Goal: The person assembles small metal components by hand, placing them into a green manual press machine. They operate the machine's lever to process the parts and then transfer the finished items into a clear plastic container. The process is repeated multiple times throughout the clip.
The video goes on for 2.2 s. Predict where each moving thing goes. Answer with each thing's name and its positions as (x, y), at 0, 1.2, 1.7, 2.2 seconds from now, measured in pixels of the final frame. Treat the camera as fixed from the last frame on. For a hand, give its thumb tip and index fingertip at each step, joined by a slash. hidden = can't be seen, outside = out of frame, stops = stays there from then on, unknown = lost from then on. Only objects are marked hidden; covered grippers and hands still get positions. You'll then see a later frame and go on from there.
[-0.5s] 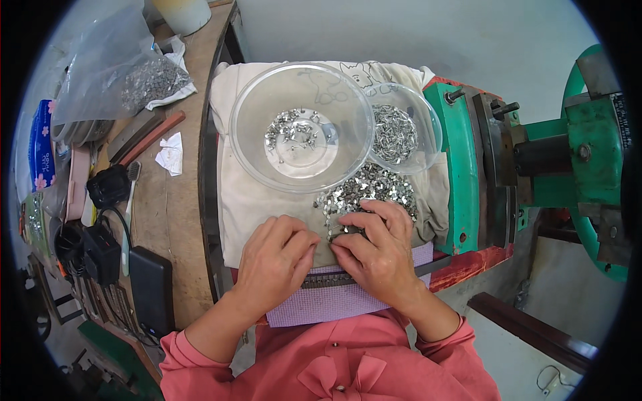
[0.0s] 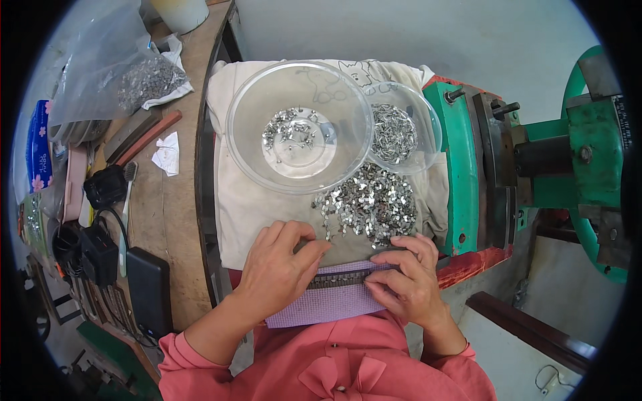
small silver metal component: hidden hidden (372, 242) (355, 243)
right hand: (372, 284)/(376, 281) (336, 245)/(336, 238) (377, 255)/(378, 250) (364, 252)/(365, 246)

